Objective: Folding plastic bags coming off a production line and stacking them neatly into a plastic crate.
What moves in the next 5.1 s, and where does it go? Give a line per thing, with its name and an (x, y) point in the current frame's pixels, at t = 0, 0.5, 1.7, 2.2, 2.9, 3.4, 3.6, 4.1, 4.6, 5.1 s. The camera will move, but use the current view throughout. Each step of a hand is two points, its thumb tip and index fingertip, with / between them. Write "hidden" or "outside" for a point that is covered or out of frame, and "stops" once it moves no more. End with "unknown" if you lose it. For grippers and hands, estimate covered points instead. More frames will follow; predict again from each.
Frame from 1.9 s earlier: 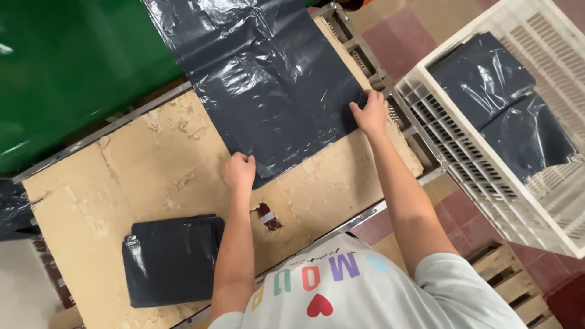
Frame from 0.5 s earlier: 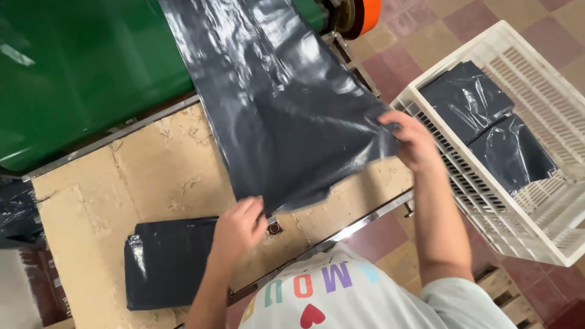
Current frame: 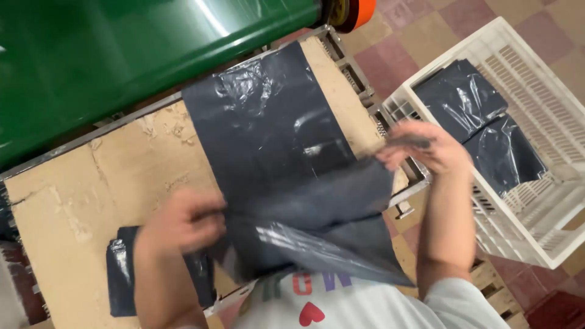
dark gray plastic bag: (292, 187) (271, 135) (264, 126) (282, 169) (295, 171) (324, 161) (327, 160) (309, 177) (265, 209) (192, 241)
dark gray plastic bag: (157, 271) (157, 271) (157, 271) (157, 271) (157, 271) (157, 271) (157, 271) (157, 271) (171, 255) (158, 268)
left hand: (213, 209)/(217, 200) (211, 133)/(203, 134) (257, 125)/(267, 119) (199, 157)/(219, 155) (296, 226)/(290, 223) (293, 151)/(283, 158) (300, 148)/(282, 140) (278, 190)/(262, 189) (119, 275)/(110, 278) (98, 292)/(111, 275)
right hand: (424, 142)/(389, 138) (324, 114)/(332, 99) (288, 64)/(291, 56) (341, 157)/(339, 155) (293, 228)/(282, 207) (349, 177)/(344, 184) (351, 171)/(349, 179) (323, 168)/(325, 158) (289, 187)/(295, 189) (209, 222)/(215, 219)

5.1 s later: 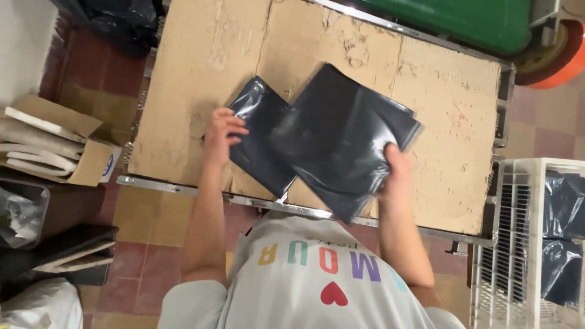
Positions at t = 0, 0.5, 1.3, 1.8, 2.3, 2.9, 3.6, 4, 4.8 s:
dark gray plastic bag: (346, 139) (269, 135) (462, 171) (566, 207) (550, 200) stops
dark gray plastic bag: (263, 137) (267, 139) (446, 168) (546, 202) hidden hidden hidden hidden hidden
dark gray plastic bag: hidden hidden hidden hidden hidden outside outside (285, 46) (266, 69)
dark gray plastic bag: hidden hidden hidden hidden hidden outside (446, 18) (428, 74) (428, 74)
left hand: (221, 115)/(228, 111) (227, 108)/(213, 108) (475, 154)/(484, 100) (533, 190)/(530, 184) (363, 112)/(364, 114) outside (260, 5)/(263, 21) (207, 161)/(198, 158) (182, 136)/(178, 135)
right hand: (383, 136)/(378, 137) (306, 134)/(304, 137) (468, 193)/(462, 194) (571, 227)/(562, 227) (536, 180)/(562, 187) (431, 43)/(413, 48) (414, 100)/(403, 103) (324, 128)/(336, 118) (319, 145)/(322, 147)

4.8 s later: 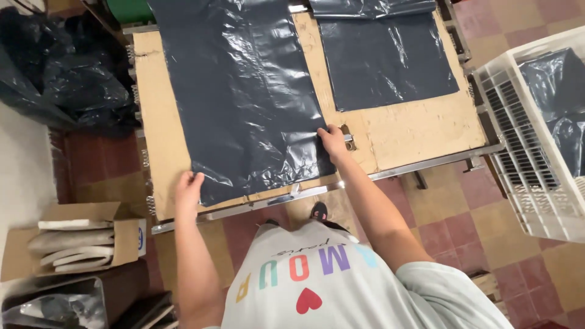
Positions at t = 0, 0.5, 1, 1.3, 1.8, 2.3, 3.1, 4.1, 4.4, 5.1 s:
dark gray plastic bag: (245, 87) (244, 114) (240, 106) (242, 104) (247, 94) (248, 94) (254, 123) (258, 132) (261, 131) (273, 138)
left hand: (201, 174)/(198, 175) (188, 223)/(182, 214) (132, 157)/(134, 157) (153, 58)/(150, 73) (182, 97)/(174, 96) (267, 97)/(256, 78) (187, 106)/(179, 107) (246, 158)/(222, 133) (234, 189)/(230, 190) (231, 143)/(228, 150)
right hand: (318, 131)/(321, 132) (354, 158)/(357, 137) (356, 97)/(348, 95) (297, 51)/(298, 46) (289, 47)/(297, 46) (280, 46)/(294, 35) (310, 118)/(311, 115) (284, 112)/(290, 86) (257, 186)/(250, 153) (310, 148)/(305, 153)

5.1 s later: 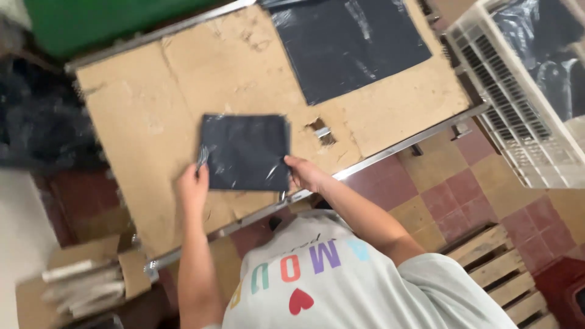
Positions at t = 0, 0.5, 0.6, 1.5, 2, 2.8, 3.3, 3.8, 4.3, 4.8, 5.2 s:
dark gray plastic bag: (244, 153) (213, 169) stops
dark gray plastic bag: (347, 38) (315, 17) (315, 14) (351, 91) (319, 76) (300, 91) (305, 87) (317, 111) (321, 102) (341, 114) (357, 104)
left hand: (201, 168)/(200, 176) (326, 113)/(316, 91) (343, 104)/(333, 81) (371, 131)/(379, 130) (254, 21)/(253, 24) (271, 67)/(256, 70) (315, 46)/(319, 42) (265, 69)/(269, 75) (327, 138)/(321, 124) (380, 121)/(369, 123) (339, 67)/(335, 83)
right hand: (284, 155)/(280, 160) (401, 56)/(419, 47) (402, 49)/(424, 39) (550, 82)/(528, 77) outside outside outside (406, 78)/(398, 71) (405, 99)/(395, 81) (369, 139)/(360, 132) (399, 97)/(393, 108)

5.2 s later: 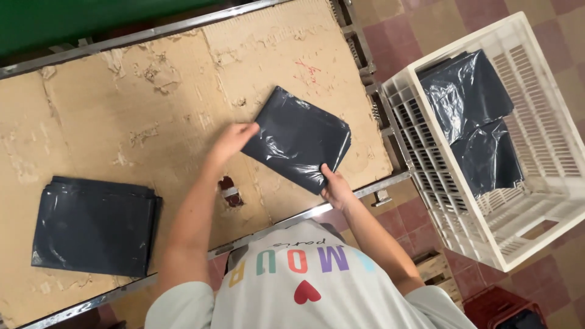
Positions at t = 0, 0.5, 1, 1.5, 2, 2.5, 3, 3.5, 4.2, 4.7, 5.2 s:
dark gray plastic bag: (95, 227) (95, 227) (134, 215) (140, 212) (143, 233) (363, 148) (469, 161) (458, 158) hidden hidden hidden
dark gray plastic bag: (298, 140) (315, 142) (133, 207) (132, 211) (140, 237) (370, 148) (469, 158) (459, 155) (475, 160) (483, 154) (483, 154)
left hand: (252, 122)/(253, 135) (276, 139)/(266, 133) (58, 227)/(39, 232) (74, 203)/(53, 206) (126, 231)/(104, 214) (313, 185)/(308, 165) (322, 182)/(324, 181) (330, 176)/(330, 175) (307, 180)/(307, 178) (243, 196)/(245, 196) (151, 218)/(155, 216)
right hand: (318, 159)/(314, 167) (314, 159)/(322, 160) (169, 214)/(170, 197) (145, 226)/(155, 205) (153, 235)/(155, 202) (415, 176)/(415, 171) (503, 176)/(502, 176) (477, 172)/(484, 174) (448, 151)/(474, 131) (344, 148)/(347, 138) (221, 169)/(234, 138)

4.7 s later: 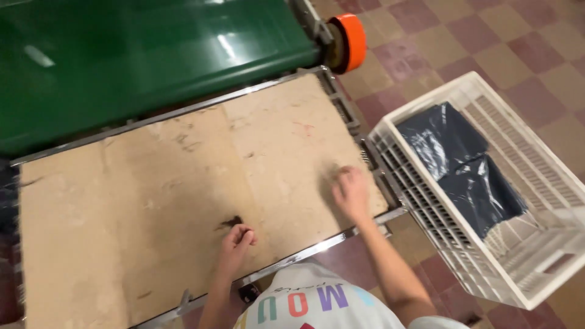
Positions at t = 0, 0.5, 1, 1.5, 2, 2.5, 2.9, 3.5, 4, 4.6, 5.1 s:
dark gray plastic bag: hidden hidden hidden hidden hidden outside outside outside outside (51, 214) (34, 203)
dark gray plastic bag: hidden hidden hidden hidden hidden outside outside (197, 76) (219, 114) stops
left hand: (251, 232)/(253, 233) (171, 257)/(174, 256) (148, 239)/(147, 241) (143, 237)/(144, 238) (149, 184)/(149, 183) (128, 149)/(129, 152) (98, 136)/(113, 136) (88, 207)/(97, 205) unknown
right hand: (337, 185)/(339, 177) (233, 212)/(244, 185) (235, 214)/(246, 185) (235, 212)/(246, 185) (246, 163)/(253, 158) (245, 113)/(249, 115) (246, 86)/(245, 96) (264, 184)/(262, 186) (182, 271)/(190, 256) (194, 191)/(209, 171) (213, 207)/(214, 193)

